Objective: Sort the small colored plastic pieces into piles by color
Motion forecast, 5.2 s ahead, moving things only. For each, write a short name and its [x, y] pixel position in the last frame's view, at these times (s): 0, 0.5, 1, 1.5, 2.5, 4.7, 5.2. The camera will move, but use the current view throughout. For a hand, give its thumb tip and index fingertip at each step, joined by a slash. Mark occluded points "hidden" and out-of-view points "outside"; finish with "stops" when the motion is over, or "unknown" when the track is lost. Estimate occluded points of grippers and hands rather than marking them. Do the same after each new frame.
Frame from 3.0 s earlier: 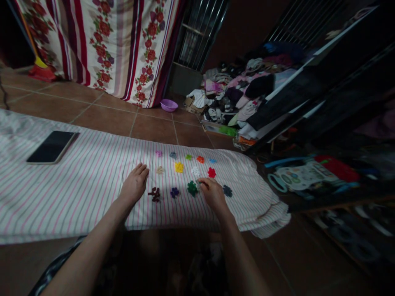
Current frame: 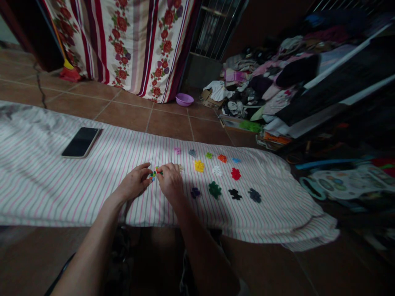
small red plastic piece: [156, 171] [162, 168] [198, 165] [240, 178] [239, 172] hidden hidden
small orange plastic piece: hidden [157, 169] hidden hidden hidden [162, 170] [177, 165]
left hand: [150, 178]/[152, 175] [151, 177]/[154, 169] [158, 170]/[158, 165] [168, 172]/[163, 167] [163, 170]/[161, 169] [151, 176]/[161, 167] [161, 178]/[164, 168]
right hand: [158, 172]/[158, 173] [165, 169]/[164, 170] [199, 168]/[199, 167] [242, 181]/[239, 177] [242, 174]/[238, 172] [166, 174]/[162, 172] [180, 168]/[177, 166]

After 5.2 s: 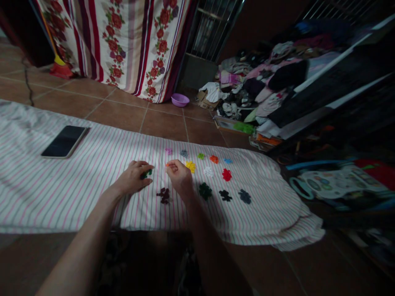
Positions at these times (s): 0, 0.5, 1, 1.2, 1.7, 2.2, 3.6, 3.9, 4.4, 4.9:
small orange plastic piece: [167, 165] [178, 164] [202, 167] [210, 169] [223, 165] [218, 159] hidden hidden hidden hidden
left hand: [150, 179]/[153, 168] [151, 177]/[153, 168] [151, 175]/[152, 170] [152, 174]/[152, 171] [150, 170]/[150, 171] [149, 170]/[150, 170] [142, 170]/[150, 160] [143, 172]/[149, 158] [139, 172]/[148, 162] [141, 174]/[151, 170]
right hand: [170, 169]/[167, 167] [181, 168]/[178, 165] [203, 170]/[203, 167] [211, 173]/[210, 171] [223, 169]/[222, 167] [222, 162]/[217, 160] [156, 172]/[151, 171] [155, 174]/[149, 171] [154, 173]/[148, 173] [160, 172]/[156, 171]

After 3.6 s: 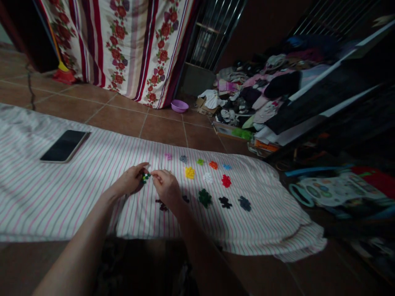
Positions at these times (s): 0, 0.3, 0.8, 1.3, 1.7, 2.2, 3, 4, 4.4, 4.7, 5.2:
small dark green plastic piece: [149, 175] [149, 177] [150, 179] [156, 175] [182, 175] [207, 191] [208, 202] hidden hidden hidden hidden
left hand: [142, 176]/[150, 166] [143, 177]/[148, 163] [138, 177]/[148, 168] [140, 180]/[151, 176] [145, 182]/[150, 178] [145, 181]/[148, 181] [147, 180]/[147, 181] [146, 181]/[147, 180] [141, 181]/[148, 176] [138, 180]/[144, 174] [136, 181]/[142, 178]
right hand: [155, 178]/[150, 176] [155, 179]/[148, 177] [154, 179]/[148, 178] [160, 177]/[155, 177] [187, 178]/[182, 176] [211, 193]/[207, 193] [216, 208]/[209, 207] [203, 203]/[202, 206] [186, 196]/[184, 200] [171, 188]/[167, 191] [149, 181]/[145, 180]

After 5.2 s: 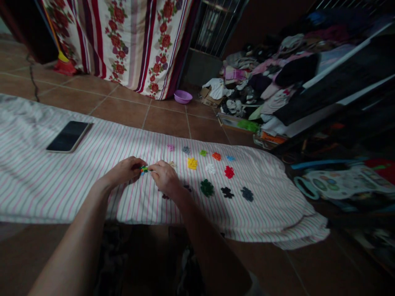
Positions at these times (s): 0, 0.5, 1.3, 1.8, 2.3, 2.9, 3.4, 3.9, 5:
small orange plastic piece: hidden [141, 172] [141, 172] [140, 170] [149, 164] [159, 158] [180, 157] hidden [221, 154]
right hand: [152, 171]/[147, 170] [151, 169]/[145, 168] [141, 172]/[140, 172] [141, 171]/[139, 172] [139, 171]/[138, 171] [161, 162]/[158, 159] [183, 161]/[178, 159] unknown

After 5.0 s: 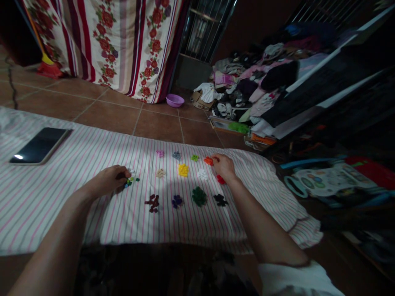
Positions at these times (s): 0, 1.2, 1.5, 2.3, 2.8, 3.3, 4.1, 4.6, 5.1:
small lime green plastic piece: [133, 178] [133, 177] [133, 178] [185, 161] [198, 159] [197, 157] hidden hidden hidden
left hand: [126, 180]/[128, 180] [116, 179]/[124, 176] [118, 180]/[126, 176] [121, 177]/[125, 177] [121, 177]/[125, 177] [121, 176]/[126, 177] [117, 177]/[126, 176] stops
right hand: [215, 160]/[209, 159] [137, 178]/[132, 179] [132, 179]/[131, 179] [187, 158]/[188, 160] [199, 158]/[199, 159] [200, 158]/[197, 157] [143, 179]/[136, 179] [129, 184]/[124, 184] [128, 184]/[125, 186]

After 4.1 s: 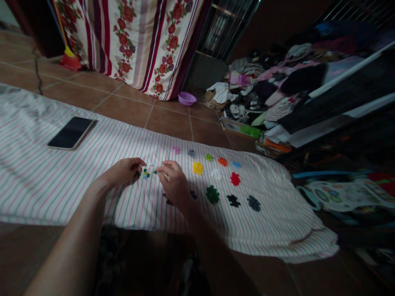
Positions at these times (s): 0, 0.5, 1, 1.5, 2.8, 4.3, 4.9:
small light blue plastic piece: [145, 178] [146, 177] [146, 177] [150, 174] [173, 166] hidden [243, 168]
left hand: [138, 168]/[144, 168] [136, 168]/[142, 169] [137, 169]/[142, 171] [136, 167]/[144, 167] [145, 168]/[155, 167] [148, 164]/[151, 166] [148, 163]/[151, 165]
right hand: [163, 172]/[156, 172] [148, 176]/[144, 175] [147, 176]/[144, 177] [152, 172]/[150, 174] [176, 169]/[171, 168] unknown

